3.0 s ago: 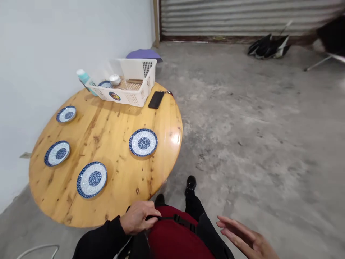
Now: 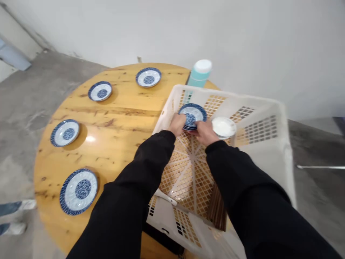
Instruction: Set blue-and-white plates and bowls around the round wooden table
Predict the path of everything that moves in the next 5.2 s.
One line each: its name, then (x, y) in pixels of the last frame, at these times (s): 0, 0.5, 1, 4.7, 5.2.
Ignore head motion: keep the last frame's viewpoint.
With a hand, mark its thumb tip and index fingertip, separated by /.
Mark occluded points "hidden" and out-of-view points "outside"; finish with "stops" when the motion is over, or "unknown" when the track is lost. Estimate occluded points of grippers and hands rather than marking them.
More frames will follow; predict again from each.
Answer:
small blue-and-white bowl: (192, 116) (165, 166) outside (103, 120) (83, 193)

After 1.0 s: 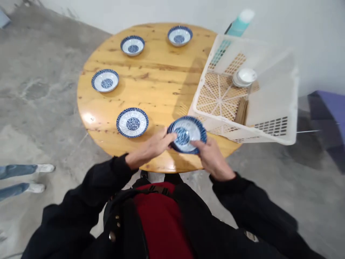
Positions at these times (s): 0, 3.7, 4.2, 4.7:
small blue-and-white bowl: (188, 135) (152, 56) (135, 118) (134, 124)
right hand: (190, 141)/(188, 137) (161, 56)/(157, 60) unknown

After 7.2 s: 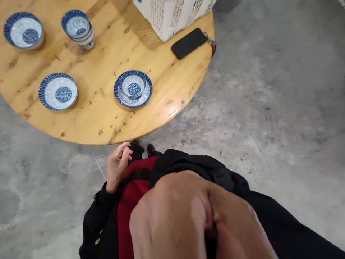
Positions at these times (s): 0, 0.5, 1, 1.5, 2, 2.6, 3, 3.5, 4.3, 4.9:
small blue-and-white bowl: (133, 87) (133, 87) (133, 87) (133, 87) (133, 90) (131, 94) stops
small blue-and-white bowl: (76, 25) (76, 25) (76, 25) (76, 25) (76, 25) (76, 25) (76, 25) (75, 28) (33, 64) (49, 91)
left hand: (128, 149)/(129, 144) (98, 157)/(103, 150) (37, 172)/(49, 165) (30, 140)/(44, 135) (22, 113)/(38, 112) (17, 85)/(33, 89) (49, 36)/(60, 37) (63, 27)/(71, 28) (21, 66)/(37, 69) (34, 89)/(47, 91)

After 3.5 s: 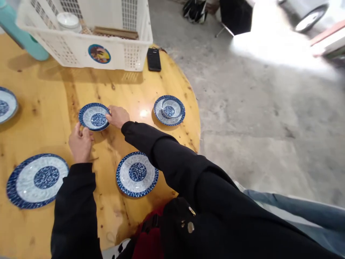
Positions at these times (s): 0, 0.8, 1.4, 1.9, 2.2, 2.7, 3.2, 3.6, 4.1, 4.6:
small blue-and-white bowl: (95, 117) (132, 162) (141, 174) (141, 180) (140, 179) (145, 180) (142, 179) stops
left hand: (87, 126)/(84, 123) (122, 180)/(122, 171) (134, 190)/(132, 183) (112, 211)/(112, 202) (112, 222)/(114, 210) (109, 228)/(111, 215) (105, 228)/(108, 215) (97, 235)/(103, 221) (86, 240)/(92, 224) (85, 238)/(90, 223)
right hand: (105, 115)/(108, 113) (145, 156)/(141, 151) (152, 171)/(149, 163) (148, 184)/(146, 162) (143, 192)/(134, 167) (146, 192)/(140, 163) (143, 190)/(138, 165) (138, 192)/(136, 166) (128, 168)/(131, 148) (107, 124)/(113, 122)

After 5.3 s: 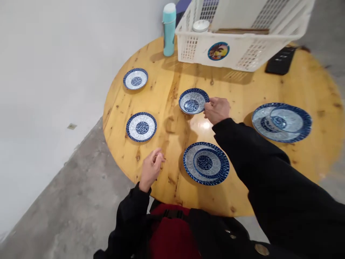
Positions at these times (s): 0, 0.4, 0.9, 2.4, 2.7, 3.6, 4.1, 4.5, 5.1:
small blue-and-white bowl: (194, 101) (175, 147) (147, 127) (145, 127) stops
small blue-and-white bowl: hidden (191, 104) (191, 104) (191, 104) (191, 104) (191, 104) (189, 103) (173, 113) (133, 84)
left hand: (162, 153)/(163, 149) (162, 147)/(164, 142) (137, 124)/(141, 123) (136, 122)/(140, 121) (135, 120)/(138, 120) (122, 125)/(128, 125) (127, 129)/(131, 129) (142, 118)/(147, 116) (125, 83)/(131, 81)
right hand: (205, 103)/(201, 108) (188, 144)/(183, 144) (152, 130)/(155, 129) (147, 131)/(153, 129) (149, 130)/(157, 129) (184, 119)/(186, 122) (189, 110)/(188, 111) (177, 121)/(177, 122) (137, 89)/(137, 89)

